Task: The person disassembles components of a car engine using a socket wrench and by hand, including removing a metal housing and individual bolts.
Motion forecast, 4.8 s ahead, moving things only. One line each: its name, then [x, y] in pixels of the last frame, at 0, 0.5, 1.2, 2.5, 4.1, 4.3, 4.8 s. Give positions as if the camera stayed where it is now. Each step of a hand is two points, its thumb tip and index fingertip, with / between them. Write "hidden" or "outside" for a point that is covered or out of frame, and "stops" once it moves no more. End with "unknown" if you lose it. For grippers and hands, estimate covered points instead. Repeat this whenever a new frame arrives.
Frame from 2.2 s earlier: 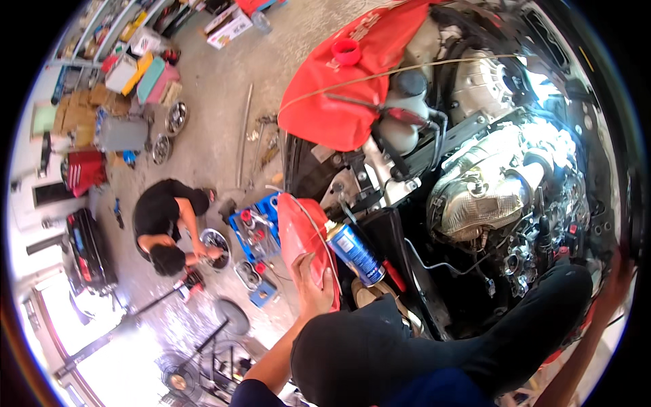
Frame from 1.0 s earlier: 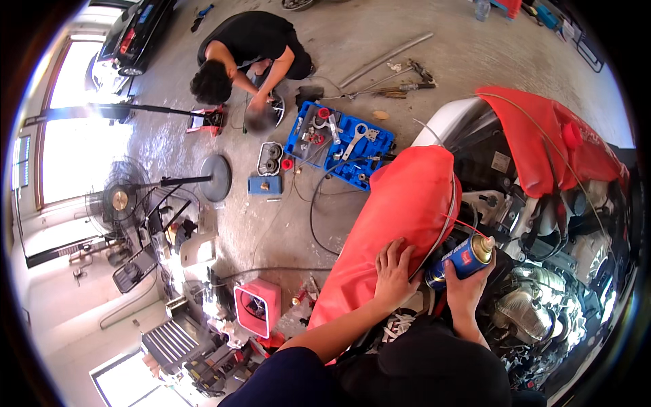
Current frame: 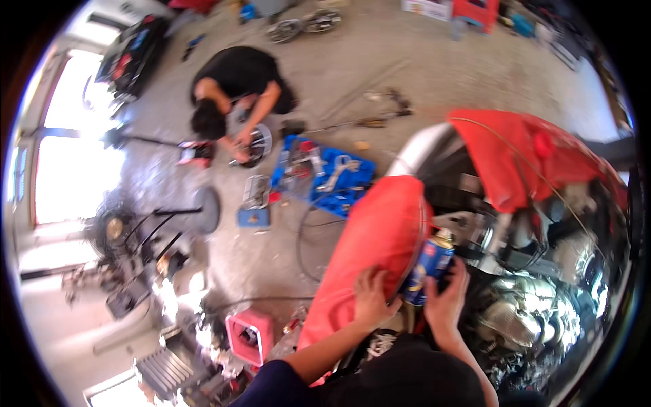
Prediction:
left hand: [397, 296]/[382, 270] [394, 292]/[381, 270] [277, 208]/[259, 201] [265, 199]/[250, 189] [273, 201]/[257, 190] [273, 202]/[256, 190] [269, 203]/[249, 187]
right hand: [430, 279]/[456, 260] [447, 279]/[458, 262] stops

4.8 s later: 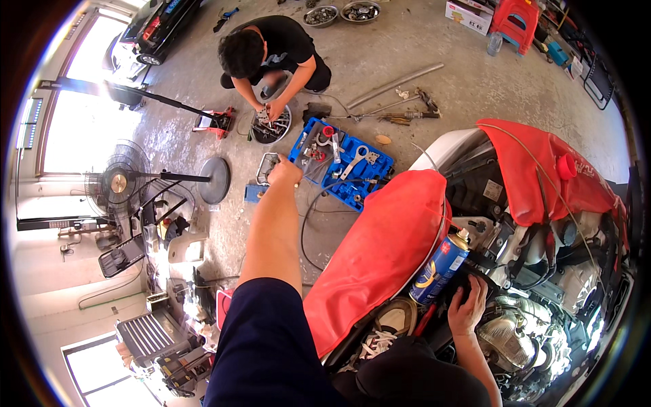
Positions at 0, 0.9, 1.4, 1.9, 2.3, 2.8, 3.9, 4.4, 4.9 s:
silver ratchet socket wrench with black grip: hidden hidden hidden hidden hidden hidden hidden [584, 298] outside

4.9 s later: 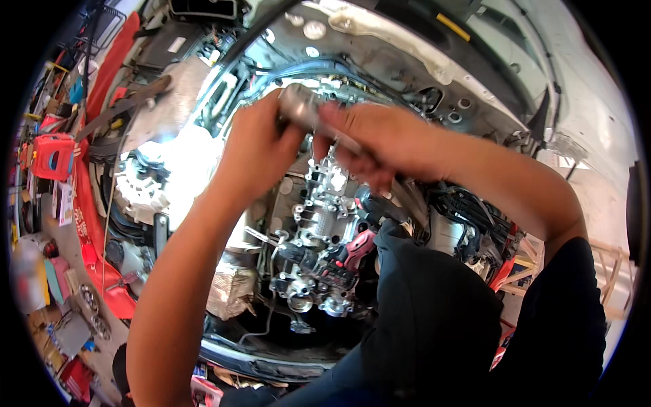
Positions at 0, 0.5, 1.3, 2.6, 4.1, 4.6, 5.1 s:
silver ratchet socket wrench with black grip: [331, 130] [358, 126] [344, 117] [370, 118] [382, 113] [396, 155] [393, 147]
left hand: [301, 119]/[298, 116] [334, 137]/[334, 128] [336, 134]/[332, 129] [337, 101]/[349, 118] [358, 99]/[367, 121] [373, 119]/[376, 139] [360, 117]/[373, 134]
right hand: [311, 103]/[325, 162] [356, 120]/[366, 131] [354, 112]/[357, 108] [384, 111]/[398, 109] [404, 106]/[402, 97] [409, 184]/[409, 170] [413, 162]/[417, 144]

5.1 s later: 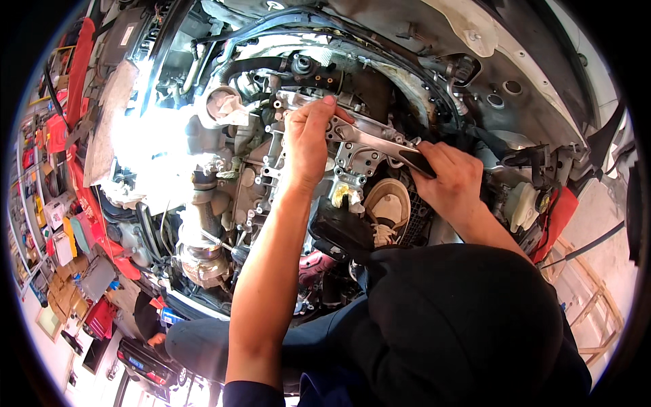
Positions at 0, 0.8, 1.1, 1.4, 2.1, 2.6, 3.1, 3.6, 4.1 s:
silver ratchet socket wrench with black grip: [378, 144] [315, 67] [399, 89] [412, 125] [333, 108] [119, 335] [118, 299] [120, 265] [119, 268]
left hand: [326, 98]/[349, 121] [290, 94]/[328, 111] [354, 77]/[377, 113] [389, 103]/[389, 132] [314, 93]/[316, 116] [123, 296]/[131, 290] [127, 305]/[135, 307] [135, 259]/[141, 256] [141, 259]/[144, 257]
right hand: [412, 167]/[418, 145] [297, 25]/[286, 21] [426, 63]/[418, 52] [453, 124]/[453, 111] [397, 135]/[404, 125] [203, 304]/[173, 267] [181, 261]/[170, 245] [187, 324]/[187, 316] [214, 315]/[211, 306]

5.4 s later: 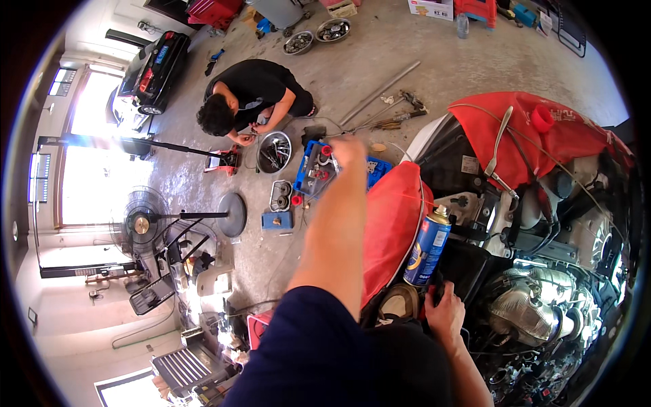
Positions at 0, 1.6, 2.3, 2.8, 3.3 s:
left hand: [348, 133]/[338, 140] [270, 169]/[265, 174] [274, 175]/[257, 170] [274, 178]/[255, 175] [280, 179]/[267, 169]

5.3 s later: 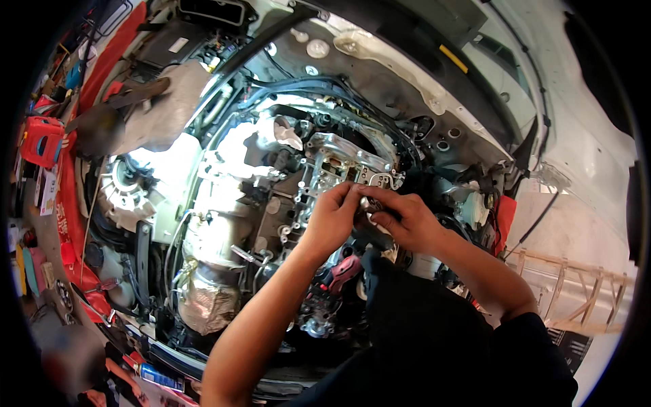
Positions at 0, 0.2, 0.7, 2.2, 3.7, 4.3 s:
silver ratchet socket wrench with black grip: [372, 206] [383, 185] [391, 186] [391, 194] [394, 193] [397, 193]
left hand: [358, 190]/[366, 200] [333, 199]/[330, 188] [354, 197]/[353, 181] [373, 199]/[375, 193] [374, 197]/[373, 191] [378, 195]/[377, 189]
right hand: [370, 224]/[361, 185] [380, 195]/[376, 172] [384, 197]/[384, 178] [385, 207]/[386, 202] [397, 206]/[399, 197] [397, 210]/[402, 207]

